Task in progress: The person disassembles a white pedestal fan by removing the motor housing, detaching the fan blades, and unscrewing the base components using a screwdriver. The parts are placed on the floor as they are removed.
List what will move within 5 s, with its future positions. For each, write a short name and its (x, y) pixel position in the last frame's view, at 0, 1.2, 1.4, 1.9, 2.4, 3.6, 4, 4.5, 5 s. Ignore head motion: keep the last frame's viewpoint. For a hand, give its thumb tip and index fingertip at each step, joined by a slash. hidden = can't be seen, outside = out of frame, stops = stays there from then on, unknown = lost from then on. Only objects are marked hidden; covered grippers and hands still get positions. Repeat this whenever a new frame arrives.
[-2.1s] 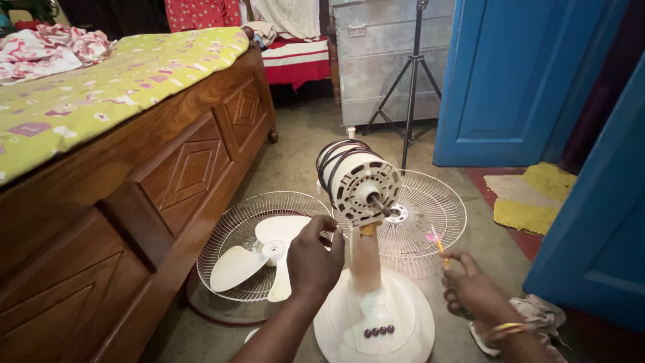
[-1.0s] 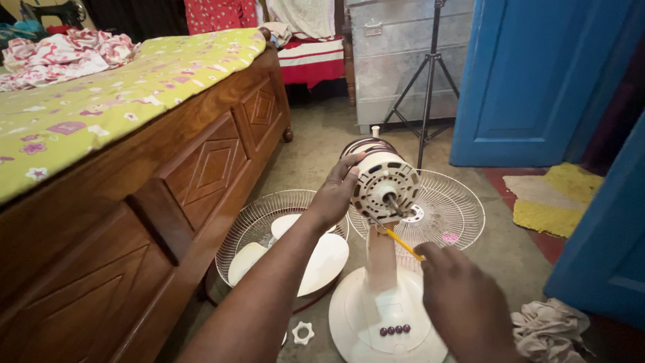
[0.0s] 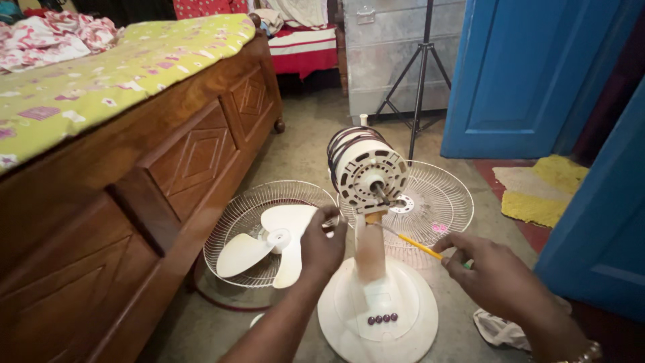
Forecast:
yellow screwdriver with green handle: (427, 250) (460, 198) (452, 199) (445, 191) (462, 266) hidden hidden hidden (451, 303)
left hand: (346, 217)/(337, 210) (383, 210)/(361, 197) (383, 209)/(362, 198) (376, 214)/(347, 195) (385, 225)/(365, 202) (278, 289)/(294, 266) (280, 261)/(294, 242) (280, 279)/(289, 256) (395, 232)/(376, 206)
right hand: (444, 260)/(439, 251) (473, 236)/(474, 219) (462, 233)/(462, 213) (444, 223)/(448, 211) (465, 282)/(464, 280) (407, 256)/(410, 248) (420, 253)/(425, 256) (410, 256)/(417, 250) (403, 233)/(396, 233)

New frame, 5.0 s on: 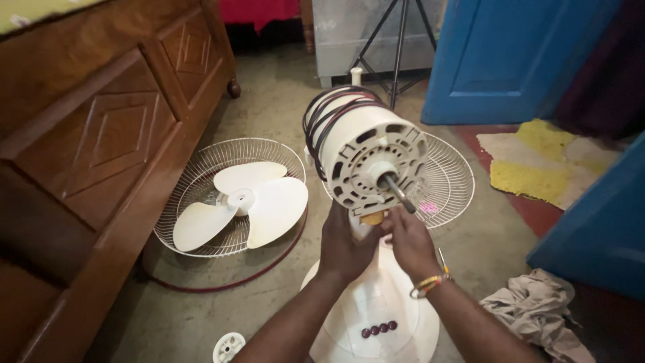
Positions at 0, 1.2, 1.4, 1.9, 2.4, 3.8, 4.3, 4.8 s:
white fan body with motor and base: (367, 237) (380, 253) (385, 261) (383, 256) (384, 258) (350, 250) (328, 278) (326, 290)
left hand: (387, 224)/(360, 189) (404, 237)/(393, 201) (415, 243)/(395, 207) (395, 220)/(389, 210) (391, 214)/(387, 210) (303, 203)/(301, 202) (267, 256)/(274, 255) (264, 277)/(271, 274)
right hand: (390, 217)/(380, 217) (415, 227)/(403, 215) (409, 226)/(403, 221) (402, 220)/(392, 214) (399, 220)/(391, 211) (462, 271)/(454, 258) (409, 272)/(414, 235) (400, 277)/(409, 235)

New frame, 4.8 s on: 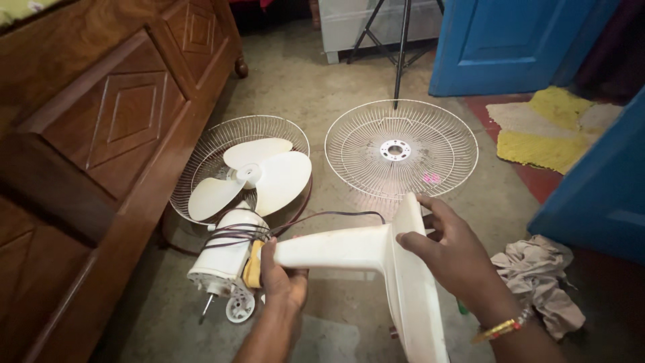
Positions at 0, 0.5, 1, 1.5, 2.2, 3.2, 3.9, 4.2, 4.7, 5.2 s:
white fan body with motor and base: (328, 250) (318, 247) (328, 245) (328, 258) (321, 258) (311, 257) (327, 240) (353, 278) stops
left hand: (271, 241)/(279, 239) (262, 237)/(278, 237) (314, 235)/(318, 256) (418, 212)/(390, 199) (409, 211)/(388, 201) (401, 212)/(377, 198) (393, 281)/(390, 270) (394, 294)/(390, 281) (392, 300)/(387, 277) (392, 302)/(385, 276)
right hand: (400, 238)/(412, 198) (391, 220)/(394, 203) (397, 256)/(409, 266) (400, 260)/(406, 271) (395, 260)/(399, 264) (387, 265)/(393, 273) (398, 324)/(414, 302) (400, 326)/(404, 306) (381, 355)/(382, 305) (367, 308)/(365, 302)

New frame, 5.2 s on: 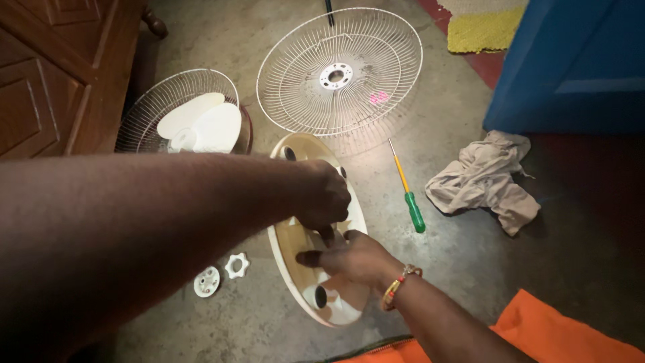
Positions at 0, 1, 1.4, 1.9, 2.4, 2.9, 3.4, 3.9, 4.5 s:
white fan body with motor and base: (290, 230) (290, 231) (289, 229) (287, 233) (268, 218) (270, 210) (269, 209) (267, 207) (272, 211)
white plastic base locking nut: (333, 238) (336, 243) (334, 243) (333, 243) (314, 215) (322, 209) (326, 208) (320, 209) (320, 211)
left hand: (327, 245)/(323, 220) (328, 246)/(333, 223) (326, 247)/(331, 223) (328, 248)/(321, 221) (347, 139)/(324, 121) (312, 123)/(290, 144) (317, 123)/(288, 143) (315, 121)/(288, 145) (310, 118)/(287, 140)
right hand: (299, 258)/(311, 250) (303, 264)/(312, 241) (302, 257)/(330, 247) (296, 253)/(323, 245) (303, 229)/(320, 238) (308, 202)/(324, 214) (312, 203)/(320, 205) (311, 214)/(318, 203) (306, 217)/(325, 211)

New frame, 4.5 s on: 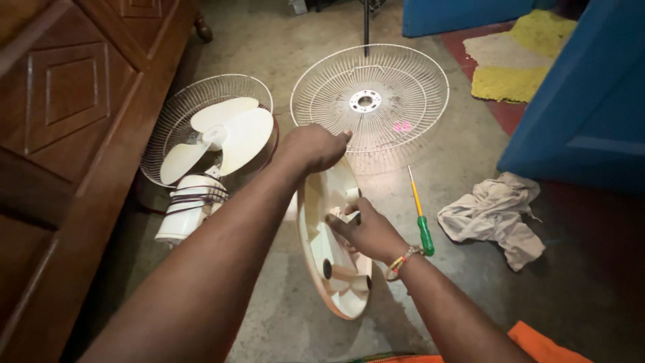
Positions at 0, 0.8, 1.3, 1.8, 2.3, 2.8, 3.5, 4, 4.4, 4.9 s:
right hand: (331, 222)/(347, 220) (335, 221)/(340, 213) (338, 235)/(338, 210) (332, 219)/(345, 226) (338, 231)/(347, 202) (338, 230)/(344, 211) (339, 225)/(345, 213) (334, 220)/(341, 217) (340, 237)/(340, 212) (335, 215)/(343, 223)

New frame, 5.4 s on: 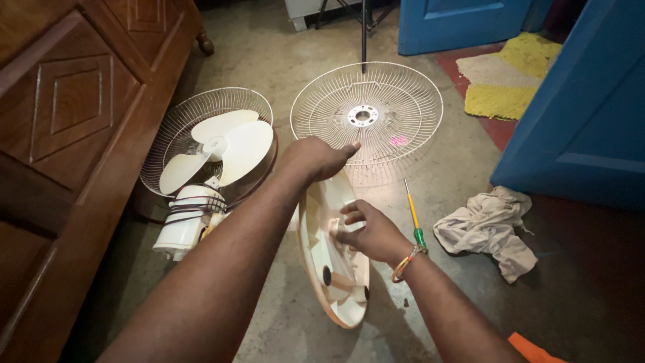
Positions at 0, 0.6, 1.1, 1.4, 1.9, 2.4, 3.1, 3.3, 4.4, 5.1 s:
right hand: (332, 232)/(343, 216) (333, 237)/(342, 222) (333, 220)/(340, 230) (332, 235)/(341, 220) (332, 224)/(340, 229) (335, 241)/(340, 213) (337, 244)/(340, 219) (335, 222)/(344, 220) (333, 225)/(340, 230) (335, 220)/(345, 235)

